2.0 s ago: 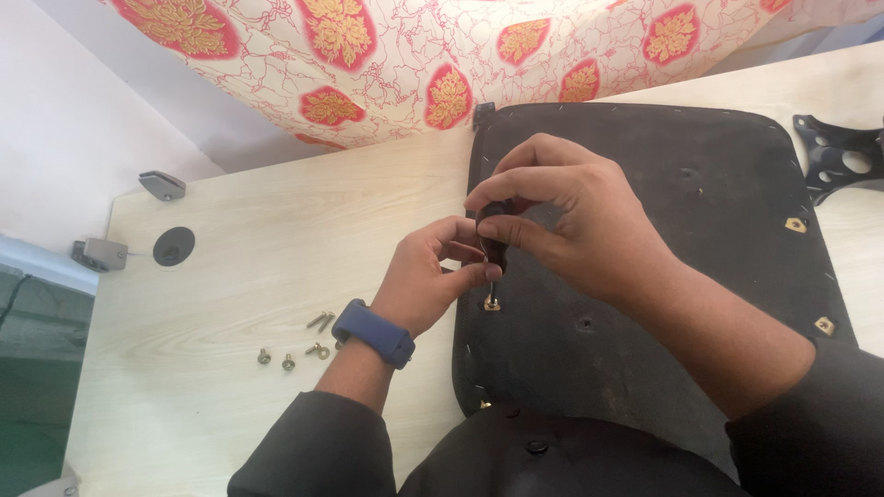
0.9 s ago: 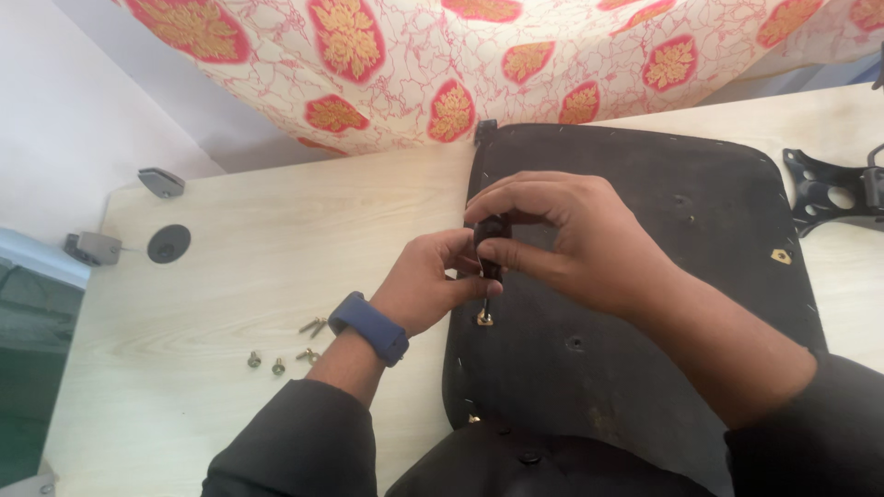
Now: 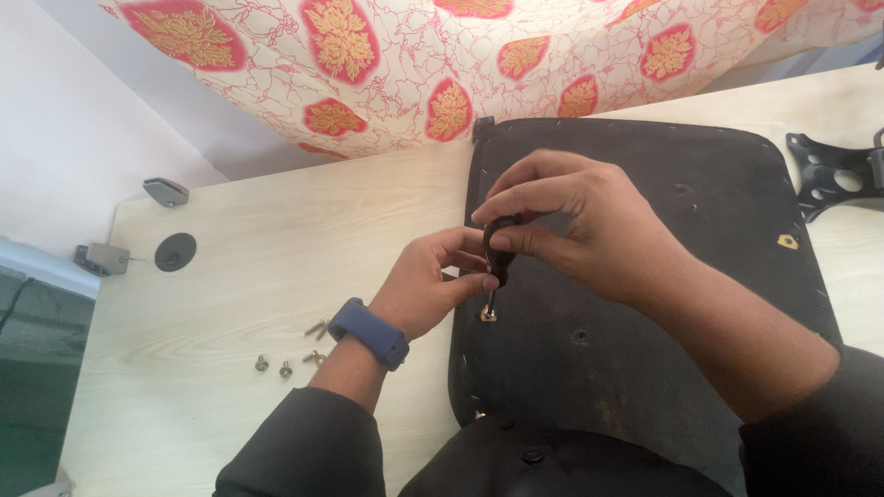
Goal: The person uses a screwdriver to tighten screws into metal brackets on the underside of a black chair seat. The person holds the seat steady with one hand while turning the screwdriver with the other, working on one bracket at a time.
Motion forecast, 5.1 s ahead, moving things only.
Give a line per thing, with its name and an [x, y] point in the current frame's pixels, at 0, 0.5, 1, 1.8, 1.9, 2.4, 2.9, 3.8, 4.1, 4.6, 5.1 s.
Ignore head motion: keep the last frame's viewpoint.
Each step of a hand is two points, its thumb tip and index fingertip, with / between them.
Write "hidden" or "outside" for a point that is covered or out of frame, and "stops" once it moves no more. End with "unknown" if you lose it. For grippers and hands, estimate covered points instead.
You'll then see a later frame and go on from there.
right hand: [497, 242]/[481, 217] [494, 234]/[470, 206] [478, 247]/[465, 210] [481, 232]/[466, 199] [482, 226]/[460, 195] [473, 230]/[458, 183] [478, 231]/[464, 191] [485, 222]/[462, 189] [480, 217]/[465, 190] [479, 222]/[458, 191] [472, 231]/[463, 195]

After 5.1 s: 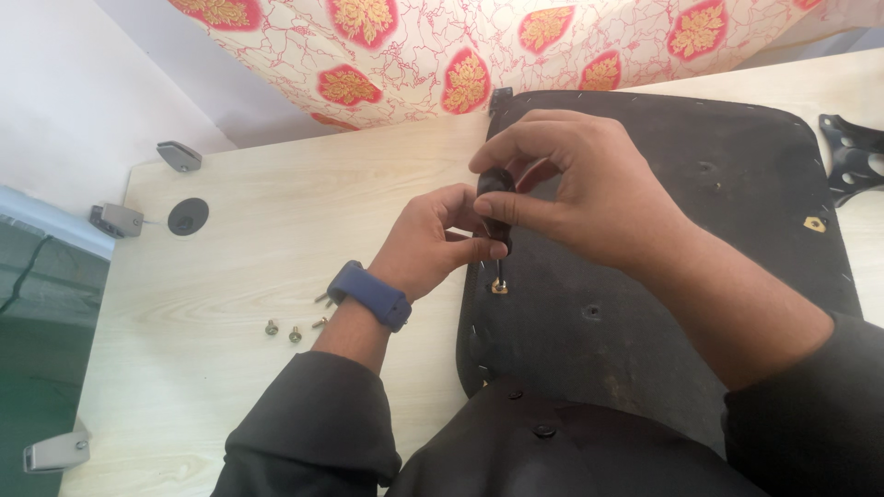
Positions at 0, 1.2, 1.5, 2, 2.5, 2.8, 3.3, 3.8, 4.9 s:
right hand: [489, 200]/[481, 163] [492, 186]/[480, 154] [484, 194]/[478, 163] [496, 182]/[476, 162] [506, 188]/[478, 164] [505, 178]/[484, 150] [494, 184]/[481, 152] stops

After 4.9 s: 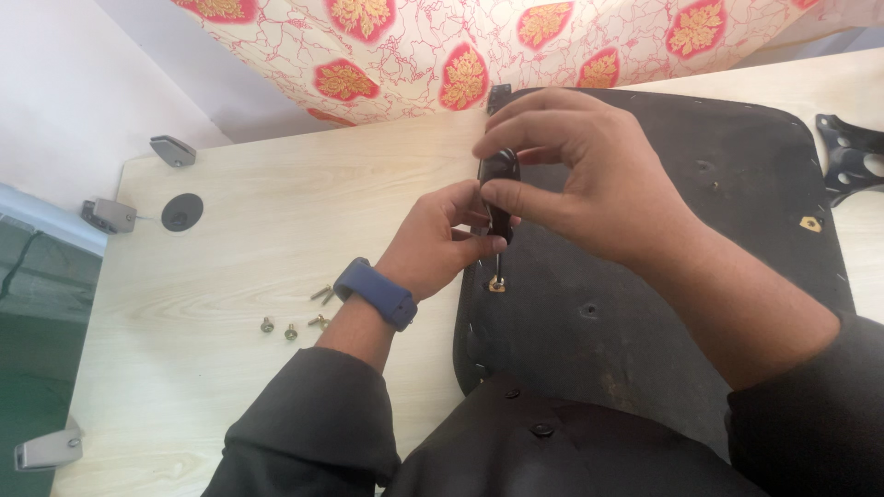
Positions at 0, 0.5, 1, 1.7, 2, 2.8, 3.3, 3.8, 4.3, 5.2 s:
right hand: [494, 185]/[483, 150] [502, 184]/[491, 146] [508, 184]/[479, 159] [507, 190]/[492, 155] [501, 197]/[497, 160] [509, 194]/[490, 144] [514, 189]/[500, 158] [506, 185]/[494, 154] [503, 183]/[488, 148] [500, 181]/[486, 145]

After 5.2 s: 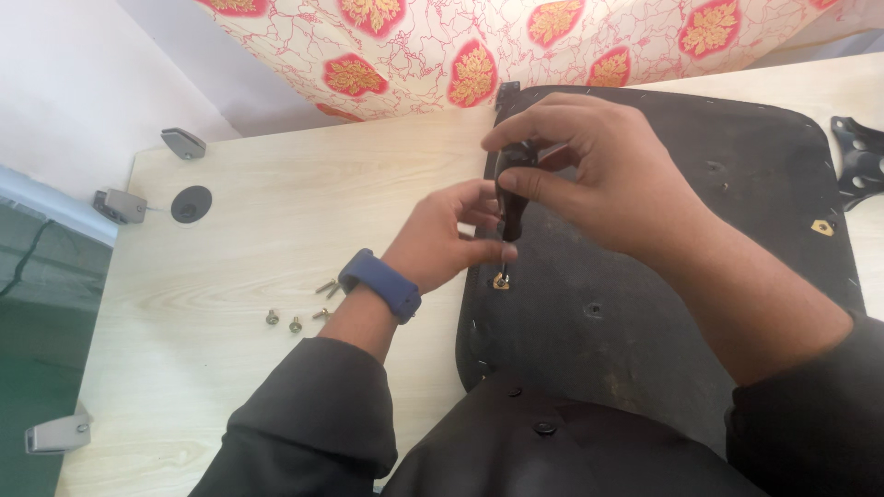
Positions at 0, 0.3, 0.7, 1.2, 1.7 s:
black-handled screwdriver: [511, 222] [527, 204] [560, 201] [566, 261] [566, 262]
left hand: [510, 257]/[507, 214] [516, 283]/[516, 275] [515, 296]/[514, 270] [520, 292]/[512, 277] [520, 289]/[508, 277]
right hand: [503, 178]/[489, 140] [539, 155]/[535, 117] [604, 148]/[603, 120] [605, 257]/[618, 230] [603, 254]/[619, 230]

